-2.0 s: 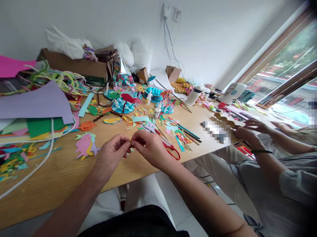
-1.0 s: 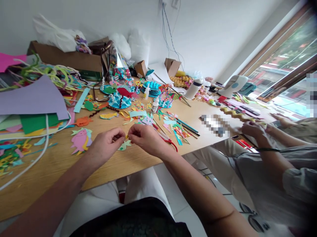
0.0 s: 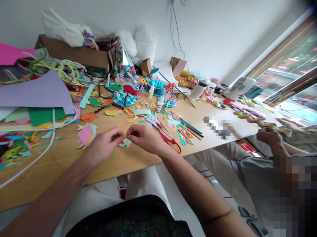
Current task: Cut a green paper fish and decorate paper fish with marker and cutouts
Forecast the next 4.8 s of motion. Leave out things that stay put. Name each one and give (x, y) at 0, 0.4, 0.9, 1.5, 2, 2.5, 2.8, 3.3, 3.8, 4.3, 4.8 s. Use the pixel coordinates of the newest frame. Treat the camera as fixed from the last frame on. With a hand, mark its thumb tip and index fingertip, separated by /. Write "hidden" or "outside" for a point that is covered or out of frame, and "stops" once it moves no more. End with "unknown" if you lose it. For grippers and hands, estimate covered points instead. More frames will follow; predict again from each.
tiny yellow paper dot: (126, 136) (128, 138) (125, 143) stops
left hand: (126, 138)/(124, 141) (117, 142)/(119, 144) (113, 149)/(120, 149) (112, 150)/(120, 147) stops

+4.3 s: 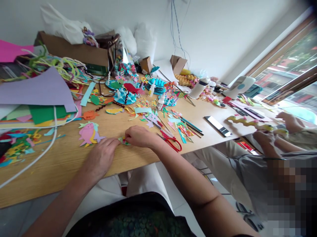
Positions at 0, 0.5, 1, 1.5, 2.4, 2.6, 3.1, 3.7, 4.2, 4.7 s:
red-handled scissors: (170, 139) (170, 139) (170, 139) (172, 140) (179, 131) (174, 132) (173, 148) (169, 150) (170, 150) (171, 152)
small green paper piece: hidden hidden (152, 135) (155, 135) (160, 135) (158, 134) (154, 131) (160, 132) stops
left hand: (111, 148)/(121, 145) (112, 148)/(121, 147) (116, 142)/(119, 141) (151, 135)/(154, 137) (161, 135)/(160, 134) (161, 137)/(158, 133) (158, 133)/(153, 134) (166, 135)/(159, 135) (166, 136)/(160, 136) (167, 137)/(161, 138)
right hand: (128, 139)/(127, 140) (129, 137)/(127, 138) (166, 149)/(164, 150) (173, 144)/(172, 141) (161, 137)/(168, 135) (157, 135)/(164, 133) (158, 146)/(161, 148) (157, 148)/(162, 153) (159, 148)/(164, 153) (160, 150)/(165, 156)

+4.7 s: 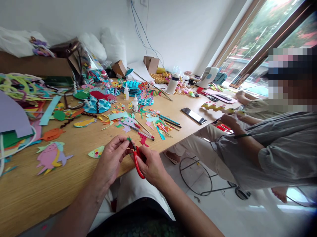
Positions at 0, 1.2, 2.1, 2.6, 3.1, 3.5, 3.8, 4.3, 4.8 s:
red-handled scissors: (136, 156) (138, 159) (134, 137) (139, 144) (135, 155) (135, 155) (135, 156) (137, 156) (141, 136)
right hand: (133, 155)/(140, 160) (134, 157)/(143, 163) (130, 144)/(134, 141) (131, 146)/(138, 147) (131, 154)/(139, 159) (130, 155)/(140, 160) (131, 156)/(141, 161) (133, 155)/(143, 162) (132, 144)/(139, 142)

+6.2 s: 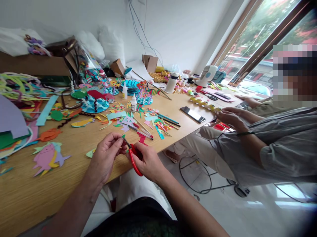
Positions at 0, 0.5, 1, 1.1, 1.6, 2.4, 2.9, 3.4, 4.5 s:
red-handled scissors: (131, 153) (131, 154) (133, 155) (133, 155) (134, 154) (135, 135) (137, 137) (136, 137) (136, 157)
small green paper piece: (123, 136) (124, 137) (125, 139) (126, 139) (124, 139) (128, 143) (128, 143) (128, 143) (125, 142)
left hand: (126, 139)/(124, 141) (128, 141)/(125, 143) (129, 140)/(125, 142) (129, 140)/(125, 142) (127, 140)/(123, 141) (130, 143)/(128, 147) (129, 145)/(127, 147) (131, 145)/(129, 148) (129, 143)/(125, 143)
right hand: (127, 154)/(136, 158) (129, 155)/(137, 159) (130, 156)/(139, 160) (130, 156)/(139, 160) (130, 155)/(140, 160) (126, 145)/(133, 139) (126, 145)/(134, 140) (127, 143)/(133, 140) (130, 157)/(142, 161)

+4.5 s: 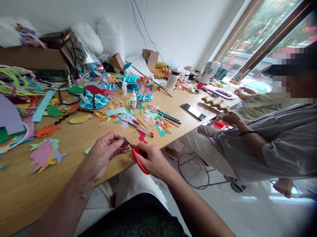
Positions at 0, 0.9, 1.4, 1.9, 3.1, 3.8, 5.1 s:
red-handled scissors: (135, 154) (138, 153) (137, 138) hidden (137, 136) stops
small green paper piece: (124, 140) (123, 142) (107, 138) (101, 138) (99, 143) (96, 147) (96, 148)
left hand: (129, 141)/(124, 140) (126, 142)/(122, 143) (112, 140)/(107, 140) (105, 140)/(102, 142) (80, 155)/(87, 155) (80, 161)/(92, 158) (79, 163)/(92, 158)
right hand: (130, 154)/(142, 158) (133, 153)/(144, 158) (140, 140)/(142, 141) (111, 136)/(110, 138) (104, 141)/(102, 144) (101, 146)/(101, 148) (99, 144)/(98, 147)

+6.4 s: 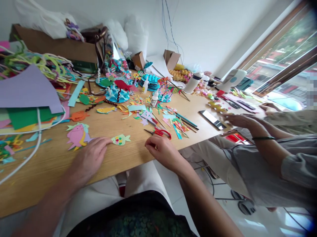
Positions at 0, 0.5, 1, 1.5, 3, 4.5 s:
left hand: (105, 146)/(112, 144) (132, 153)/(128, 157) (132, 157)/(130, 164) (133, 159)/(126, 171) (133, 160)/(128, 171) (133, 152)/(137, 150)
right hand: (148, 146)/(146, 149) (161, 157)/(159, 160) (165, 154)/(163, 156) (164, 152)/(163, 154) (164, 120)/(165, 120) (169, 123)/(165, 125)

